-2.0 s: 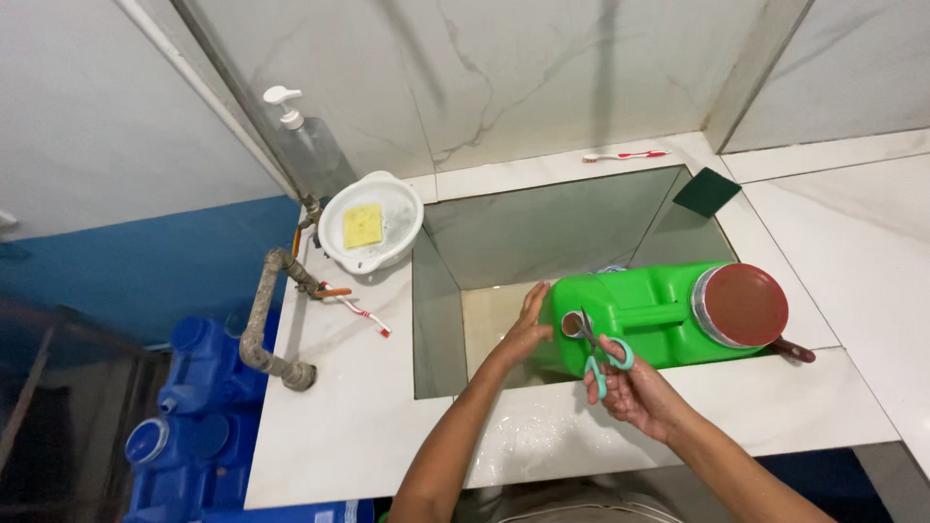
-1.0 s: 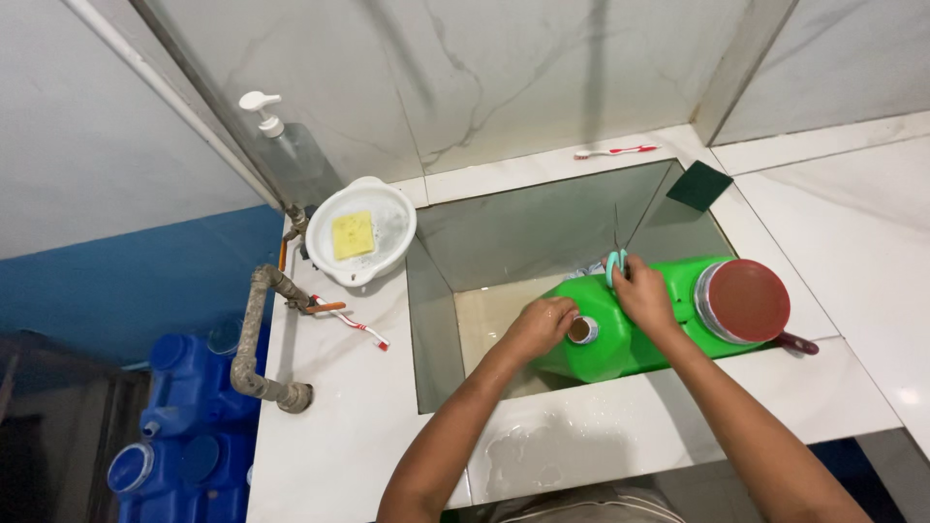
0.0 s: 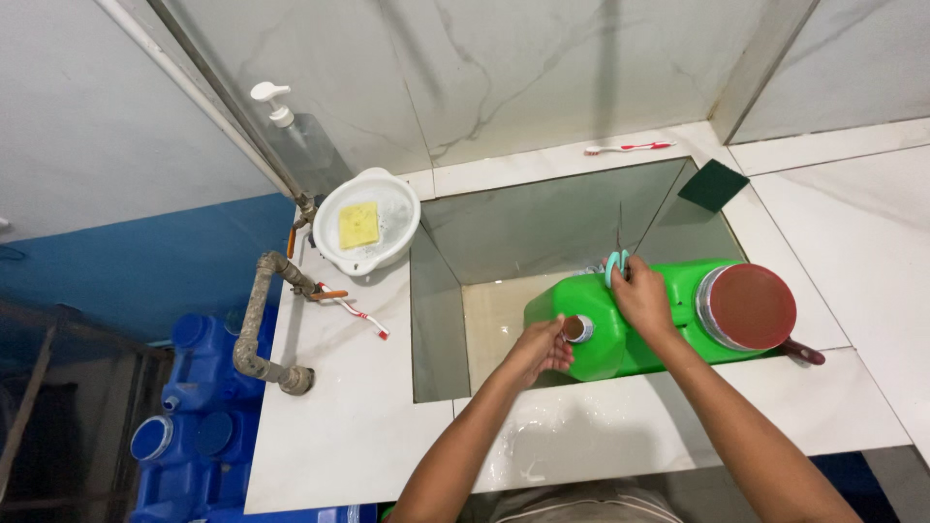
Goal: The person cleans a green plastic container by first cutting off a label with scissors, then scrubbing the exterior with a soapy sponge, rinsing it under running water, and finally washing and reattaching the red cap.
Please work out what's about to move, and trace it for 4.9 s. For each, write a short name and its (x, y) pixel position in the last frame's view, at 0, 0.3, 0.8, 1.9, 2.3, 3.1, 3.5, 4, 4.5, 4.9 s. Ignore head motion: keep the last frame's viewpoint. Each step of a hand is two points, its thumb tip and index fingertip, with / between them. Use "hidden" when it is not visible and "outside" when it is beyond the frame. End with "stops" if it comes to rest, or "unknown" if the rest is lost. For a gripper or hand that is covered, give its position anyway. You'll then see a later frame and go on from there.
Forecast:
green plastic container: (648, 323) (650, 322) (652, 318) (667, 319) (671, 317) (670, 323) (671, 325) (669, 323) (656, 324) (656, 324)
teal-handled scissors: (618, 254) (615, 254) (618, 251) (622, 253) (626, 253) (631, 260) (628, 261) (626, 259) (596, 276) (558, 288)
small red cap: (574, 327) (572, 326) (572, 325) (585, 326) (590, 327) (581, 329) (586, 336) (591, 333) (561, 303) (528, 332)
small plastic seal band: (587, 328) (586, 326) (584, 326) (593, 325) (596, 325) (588, 324) (593, 333) (594, 327) (568, 297) (542, 324)
left hand: (560, 314)/(570, 338) (559, 329)/(566, 345) (506, 309)/(480, 287) (588, 326)/(581, 321) (587, 332)/(583, 308) (570, 304)/(568, 334) (585, 354)/(564, 340) (595, 320)/(567, 332) (576, 312)/(554, 284) (534, 331)/(521, 315)
right hand: (609, 262)/(619, 273) (606, 260)/(620, 274) (608, 259)/(625, 276) (613, 263)/(620, 275) (618, 262)/(623, 274) (621, 263)/(627, 287) (620, 266)/(622, 283) (619, 266)/(621, 280) (579, 298)/(583, 280) (543, 314)/(545, 303)

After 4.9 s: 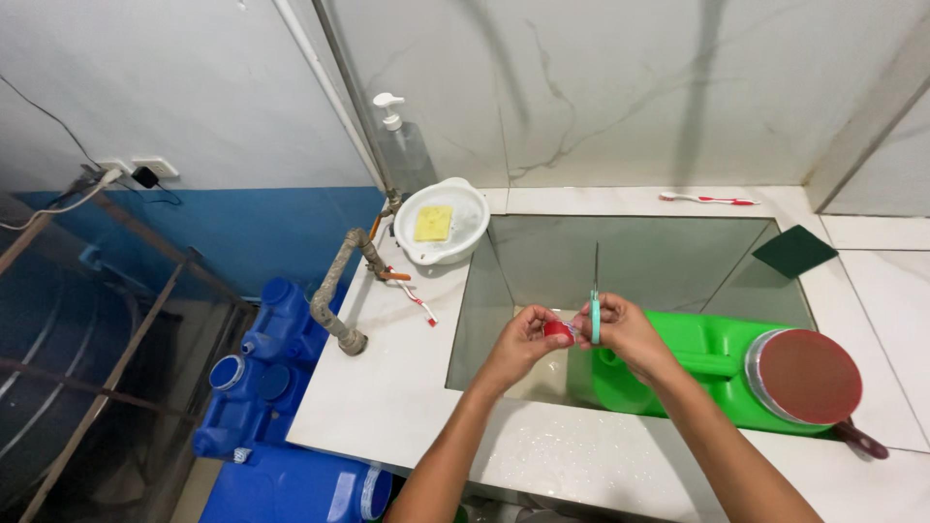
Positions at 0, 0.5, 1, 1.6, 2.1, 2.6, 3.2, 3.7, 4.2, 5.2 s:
green plastic container: (695, 369) (695, 369) (695, 369) (657, 363) (546, 357) (554, 361) (553, 358) (544, 362) (547, 369) (567, 364)
teal-handled scissors: (596, 302) (553, 297) (580, 267) (769, 315) (615, 308) (618, 235) (595, 288) (651, 311) (567, 301) (663, 315)
small red cap: (558, 331) (535, 307) (531, 316) (465, 340) (421, 356) stops
large red lid: (808, 376) (808, 376) (808, 376) (743, 364) (591, 356) (596, 356) (598, 357) (595, 356) (597, 363) (599, 289)
long printed plastic seal strip: (753, 370) (753, 370) (753, 370) (696, 358) (664, 358) (629, 359) (635, 379) (623, 391) (637, 375) (587, 272)
small plastic seal band: (574, 331) (550, 308) (577, 286) hidden hidden hidden hidden hidden hidden hidden
left hand: (565, 336)/(557, 320) (545, 313)/(524, 287) (525, 311)/(526, 300) (441, 319)/(435, 314) (560, 341)/(558, 326) (593, 345)/(571, 329) (580, 368)/(564, 362) (560, 351)/(553, 322) (587, 389)/(575, 377) (591, 294)/(579, 273)
right hand: (577, 322)/(582, 314) (564, 322)/(569, 306) (592, 281)/(600, 264) (769, 325)/(769, 316) (601, 324)/(602, 317) (608, 244)/(591, 254) (576, 302)/(573, 306) (630, 321)/(623, 310) (557, 322)/(554, 324) (648, 324)/(634, 363)

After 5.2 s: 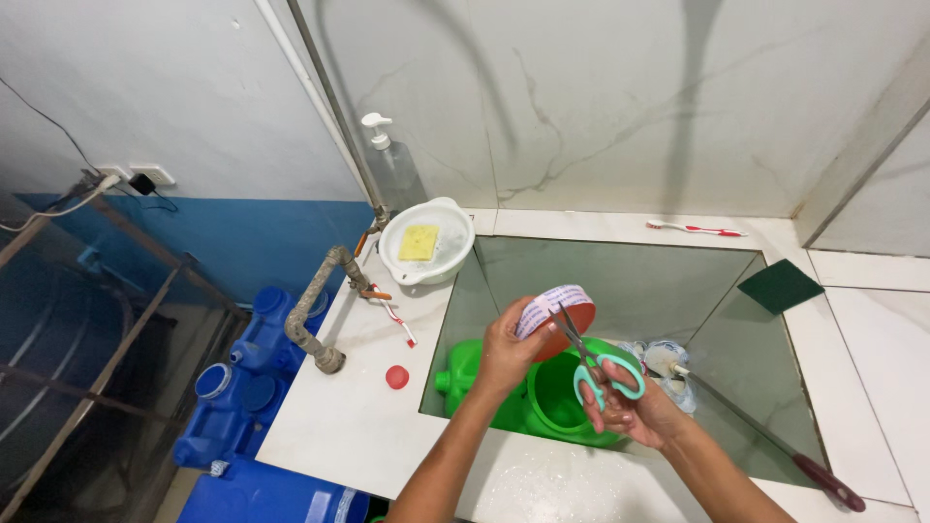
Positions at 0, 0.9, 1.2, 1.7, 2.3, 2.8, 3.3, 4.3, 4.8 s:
teal-handled scissors: (593, 362) (605, 328) (546, 337) (595, 212) (558, 235) (572, 226) stops
large red lid: (558, 323) (546, 333) (529, 352) (520, 307) (457, 273) (461, 325) (479, 282) (503, 290) (495, 286)
yellow sponge: (418, 243) (418, 243) (418, 243) (418, 243) (418, 243) (410, 242) (474, 279) (530, 256) (497, 283)
long printed plastic seal strip: (549, 304) (547, 328) (526, 329) (563, 269) hidden hidden hidden hidden hidden
left hand: (554, 325)/(545, 303) (550, 345)/(544, 318) (543, 341)/(533, 320) (508, 328)/(499, 310) (447, 275)/(440, 261) (451, 309)/(449, 295) (454, 262)/(485, 259) (465, 253)/(493, 257) (469, 253)/(507, 259)
right hand: (609, 359)/(594, 398) (593, 340)/(591, 334) (560, 346)/(555, 327) (593, 225)/(604, 220) (568, 245)/(576, 232) (398, 263)/(397, 235) (462, 292)/(469, 267) (519, 247)/(514, 251) (503, 292)/(503, 275)

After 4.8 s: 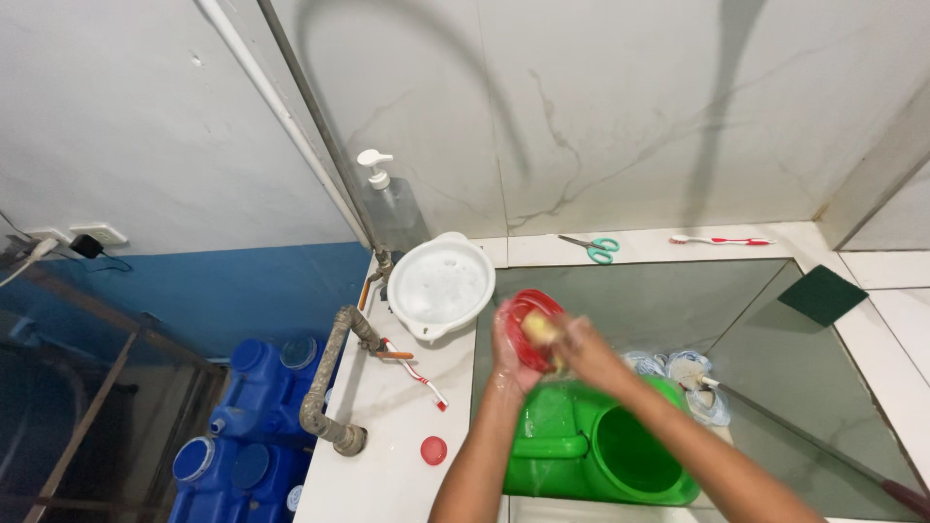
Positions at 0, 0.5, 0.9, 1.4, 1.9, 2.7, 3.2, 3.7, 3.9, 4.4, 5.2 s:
green plastic container: (596, 443) (596, 443) (596, 443) (613, 401) (641, 391) (605, 375) (582, 403) (580, 387) (583, 395) (602, 388) (611, 380)
large red lid: (533, 330) (497, 344) (406, 437) (406, 448) stops
yellow sponge: (539, 330) (533, 374) (457, 288) (629, 315) (643, 287) (574, 372) (642, 429) (629, 416) (563, 321) (595, 289) (670, 298)
left hand: (503, 298)/(544, 299) (487, 320)/(485, 303) (451, 430)/(421, 393) (588, 401)/(567, 388) (632, 379)/(607, 369) (561, 343)/(538, 336) (514, 367)/(499, 366) (512, 362)/(497, 365) (512, 364)/(496, 366) (548, 356)/(537, 360) (601, 325)/(581, 318)
right hand: (550, 342)/(546, 321) (521, 356)/(516, 354) (444, 306)/(444, 283) (626, 328)/(629, 305) (646, 295)/(648, 281) (592, 403)/(583, 385) (640, 428)/(627, 412) (623, 429)/(635, 396) (577, 352)/(576, 332) (603, 320)/(604, 305) (660, 325)/(661, 309)

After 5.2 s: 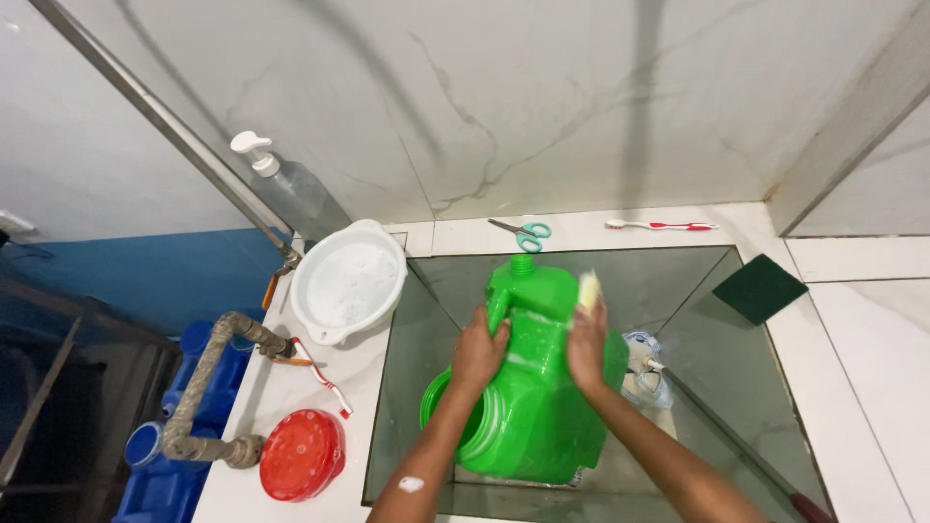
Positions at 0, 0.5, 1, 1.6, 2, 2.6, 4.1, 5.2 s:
green plastic container: (530, 375) (532, 385) (521, 395) (511, 387) (518, 377) (559, 393) (493, 418) (475, 406)
yellow sponge: (589, 292) (554, 302) (615, 342) (591, 381) (597, 356) (608, 311) (492, 292) (508, 313)
left hand: (505, 325)/(488, 316) (520, 346)/(500, 333) (482, 364)/(467, 350) (444, 333)/(437, 333) (502, 328)/(482, 311) (537, 395)/(510, 376) (405, 450)/(406, 439) (420, 455)/(414, 418)
right hand: (574, 321)/(581, 303) (559, 307)/(567, 292) (603, 326)/(610, 317) (574, 375)/(582, 366) (504, 363)/(505, 352) (618, 325)/(600, 307) (520, 342)/(525, 308) (532, 375)/(514, 342)

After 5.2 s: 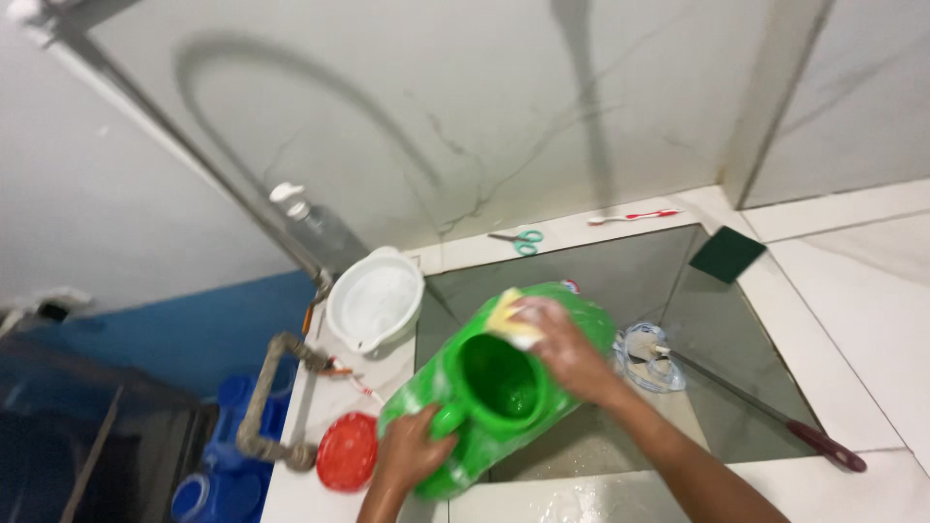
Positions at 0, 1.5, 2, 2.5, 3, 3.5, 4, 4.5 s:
green plastic container: (494, 389) (519, 362) (522, 357) (531, 343) (544, 342) (529, 348) (517, 381) (521, 345)
yellow sponge: (509, 314) (362, 315) stops
left hand: (454, 439)/(443, 410) (304, 310)/(300, 318) (511, 341)/(492, 327) (517, 305)/(508, 286) (526, 300)/(517, 280) (512, 314)/(499, 298) (475, 349)/(463, 353) (505, 315)/(490, 300)
right hand: (534, 339)/(516, 317) (574, 296)/(555, 269) (544, 265)/(540, 258) (489, 269)/(487, 276) (447, 310)/(443, 326) (483, 259)/(480, 270) (489, 268)/(491, 274) (482, 253)/(481, 257)

